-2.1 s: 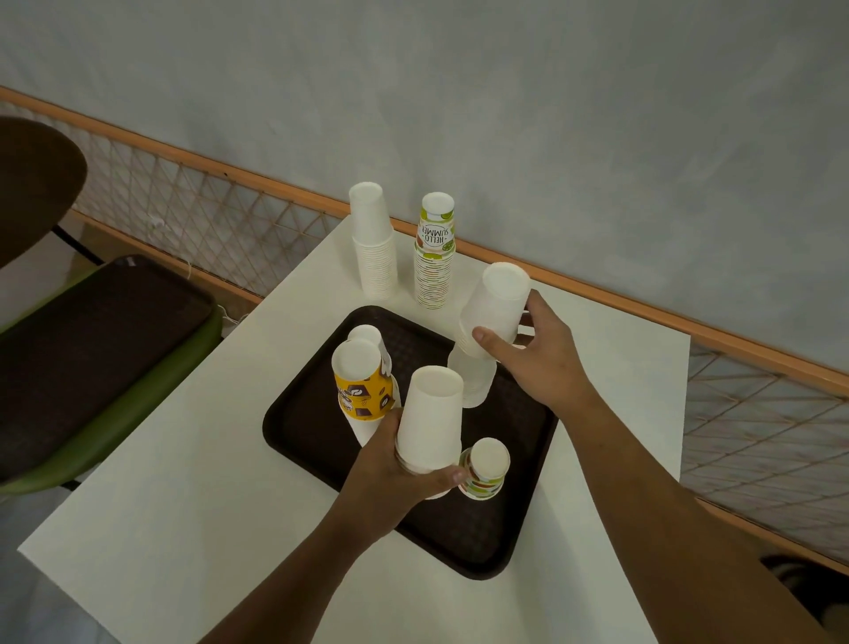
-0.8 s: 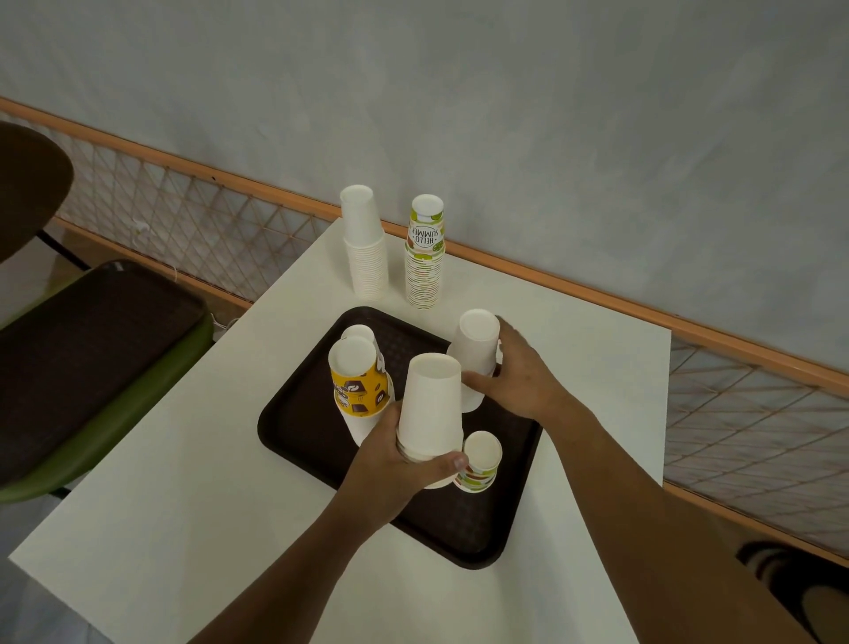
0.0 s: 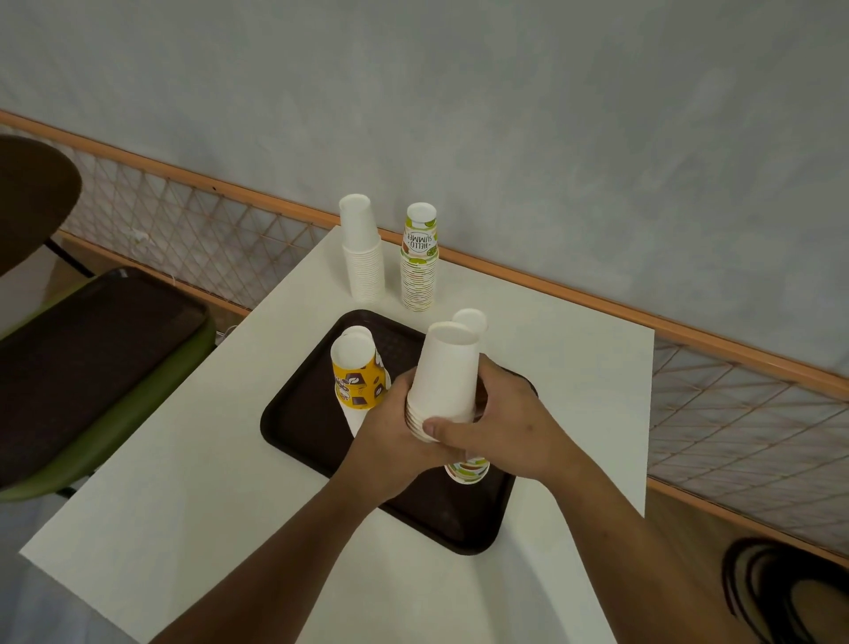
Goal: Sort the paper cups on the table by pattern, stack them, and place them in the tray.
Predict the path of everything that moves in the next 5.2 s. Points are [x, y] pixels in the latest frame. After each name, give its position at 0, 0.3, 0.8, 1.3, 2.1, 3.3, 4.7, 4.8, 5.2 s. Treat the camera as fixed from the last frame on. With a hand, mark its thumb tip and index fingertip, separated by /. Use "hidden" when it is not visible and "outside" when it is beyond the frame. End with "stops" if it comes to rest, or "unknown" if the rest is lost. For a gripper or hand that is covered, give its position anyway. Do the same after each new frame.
stack of large white paper cups: [442, 388] [435, 407] [418, 395] [445, 335] [484, 281] [471, 331] stops
stack of fruit-print paper cups: [419, 256] [419, 256] [419, 256] [419, 256] [419, 256] [419, 256] [425, 266] [424, 265] [438, 255]
left hand: [473, 443]/[437, 369] [467, 447]/[432, 380] [448, 438]/[412, 389] [476, 381]/[440, 327] [485, 295]/[475, 249] [425, 272]/[413, 221] [414, 300]/[410, 284] [415, 300]/[414, 283] [433, 299]/[432, 271]
right hand: [423, 426]/[445, 356] [433, 390]/[461, 332] [460, 325]/[494, 279] [506, 320]/[523, 275] [498, 284]/[500, 252] [519, 280]/[535, 225] [442, 301]/[441, 275] [433, 298]/[434, 272] [431, 287]/[435, 268]

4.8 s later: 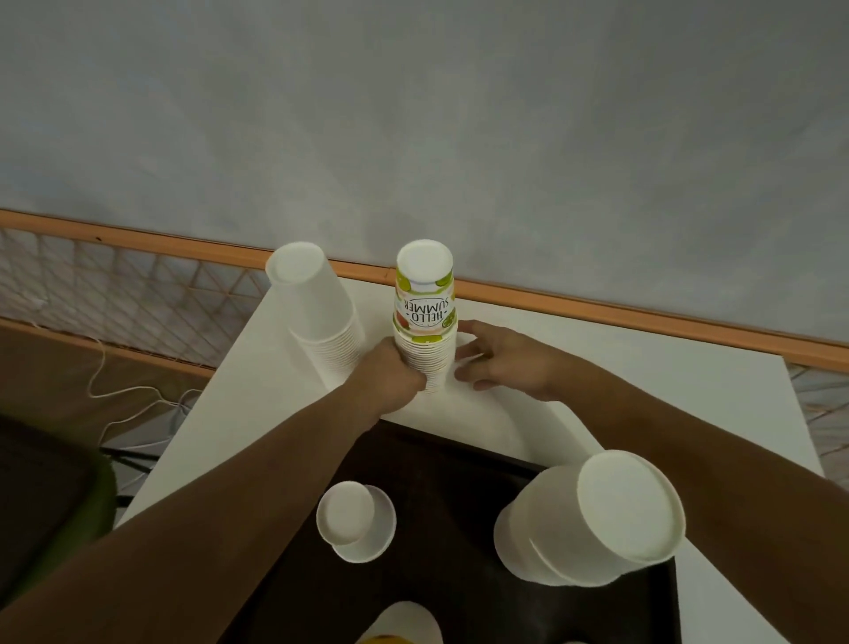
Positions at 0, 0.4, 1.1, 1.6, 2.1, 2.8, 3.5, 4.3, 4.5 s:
stack of fruit-print paper cups: [424, 315] [445, 298] outside hidden outside outside outside outside outside
left hand: [426, 388]/[417, 353] [458, 387]/[443, 332] outside/[636, 48] unknown
right hand: [454, 379]/[445, 330] [450, 369]/[448, 327] [644, 339]/[583, 214] unknown

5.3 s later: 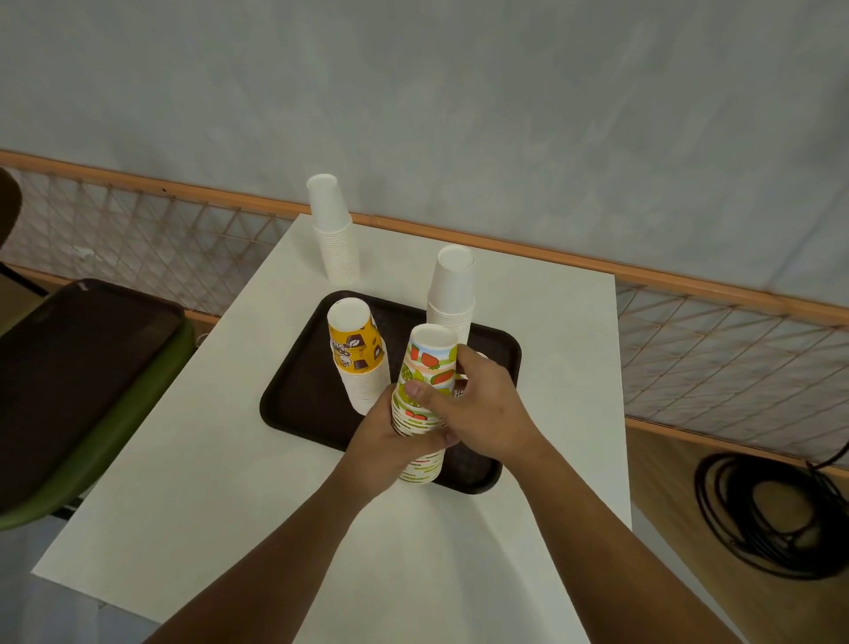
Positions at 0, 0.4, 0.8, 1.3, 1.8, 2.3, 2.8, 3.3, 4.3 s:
stack of fruit-print paper cups: [423, 401] [425, 399] [432, 392] [434, 390] [422, 406] [406, 401] [409, 395] [428, 394] [436, 389]
left hand: [462, 431]/[433, 381] [468, 433]/[434, 381] [465, 426]/[441, 375] [463, 426]/[442, 382] [449, 430]/[433, 392] [431, 422]/[418, 385] [435, 416]/[422, 379] [456, 415]/[440, 376] [467, 432]/[444, 383]
right hand: [412, 383]/[428, 351] [414, 379]/[430, 347] [420, 365]/[434, 335] [433, 346]/[444, 322] [483, 296]/[484, 291] [472, 348]/[492, 324] [453, 382]/[474, 351] [428, 369]/[432, 351] [430, 357]/[437, 341]

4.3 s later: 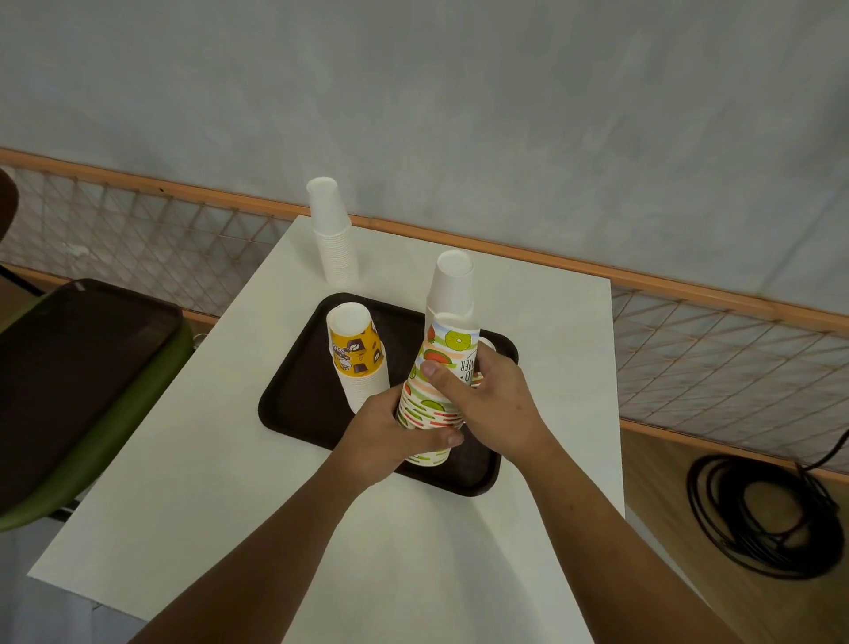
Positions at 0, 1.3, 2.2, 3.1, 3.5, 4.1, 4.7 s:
stack of fruit-print paper cups: [435, 393] [411, 389] [480, 305] [469, 361] [460, 366] [457, 391] [457, 391]
left hand: [465, 436]/[443, 387] [434, 412]/[421, 376] [497, 316]/[482, 279] [494, 366]/[470, 334] [487, 375]/[464, 334] [421, 317]/[400, 262] [169, 203]/[177, 174]
right hand: [429, 362]/[436, 346] [456, 372]/[502, 329] [485, 335]/[502, 293] [483, 368]/[490, 342] [478, 372]/[485, 345] [480, 328]/[491, 285] [292, 190]/[311, 158]

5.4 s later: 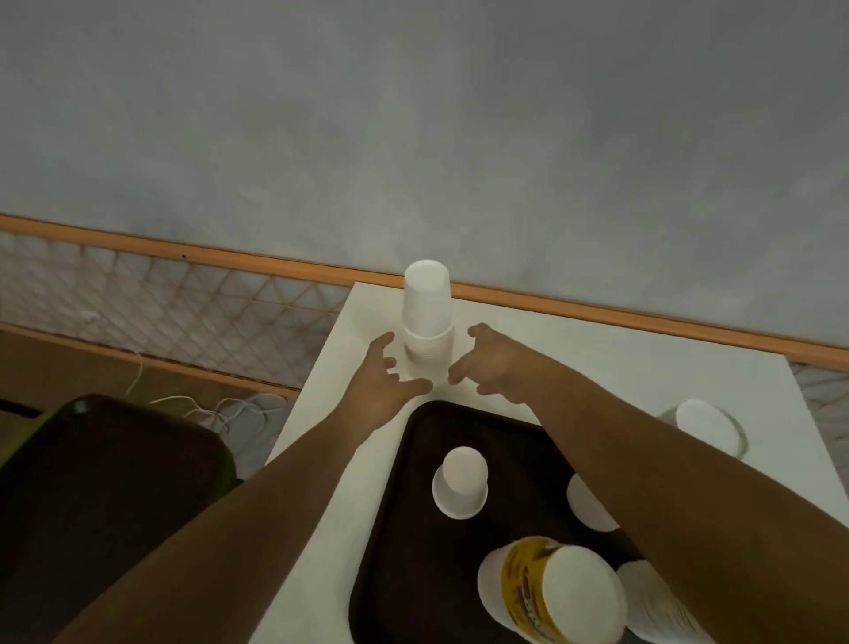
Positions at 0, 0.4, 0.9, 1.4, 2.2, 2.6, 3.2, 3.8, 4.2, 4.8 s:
stack of small white paper cups: [427, 321] [428, 321] [437, 316] [413, 260] [359, 392] [413, 376] [420, 441] [399, 448] [377, 478] [373, 473]
short stack of small white paper cups: hidden hidden hidden hidden hidden hidden [454, 322] [480, 297] [512, 333] [469, 413]
left hand: [436, 382]/[395, 333] [445, 383]/[418, 341] [445, 381]/[420, 339] [463, 348]/[405, 304] [398, 504]/[384, 396] [453, 476]/[419, 391] [461, 496]/[421, 412] [435, 520]/[400, 433] [415, 550]/[380, 458] [413, 538]/[381, 458]
right hand: [449, 383]/[466, 335] [433, 385]/[443, 340] [415, 368]/[432, 338] [410, 345]/[412, 311] [291, 371]/[365, 278] [382, 352]/[413, 277] [431, 327]/[449, 264] [469, 297]/[479, 259] [503, 332]/[520, 290] [449, 424]/[470, 366]

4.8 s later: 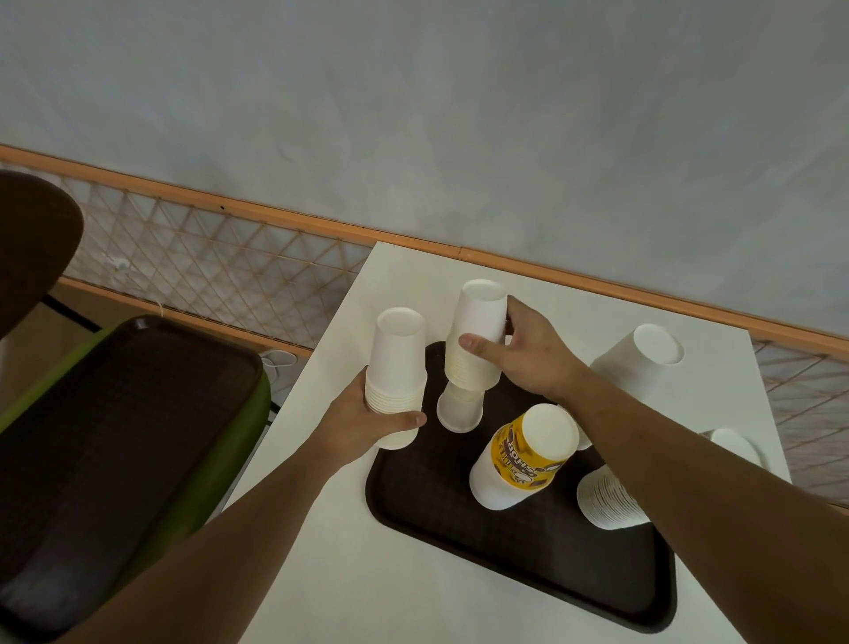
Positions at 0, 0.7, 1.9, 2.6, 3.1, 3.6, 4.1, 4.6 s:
stack of small white paper cups: [395, 377] [398, 374] [433, 321] [420, 367] [417, 362] [384, 361] [403, 357] [413, 347]
short stack of small white paper cups: [476, 335] [463, 377] [477, 382] [477, 382] [477, 382] [477, 382] hidden hidden
left hand: [425, 424]/[400, 371] [429, 419]/[406, 368] [461, 379]/[442, 318] [459, 380]/[436, 320] [452, 395]/[427, 346] [418, 392]/[391, 341] [435, 387]/[416, 341] [447, 374]/[425, 329]
right hand: [461, 335]/[479, 298] [455, 392]/[461, 349] [416, 285]/[441, 238] [433, 250]/[445, 210] [522, 202]/[524, 197] [464, 308]/[489, 274] [458, 370]/[484, 299] [480, 311]/[481, 294]

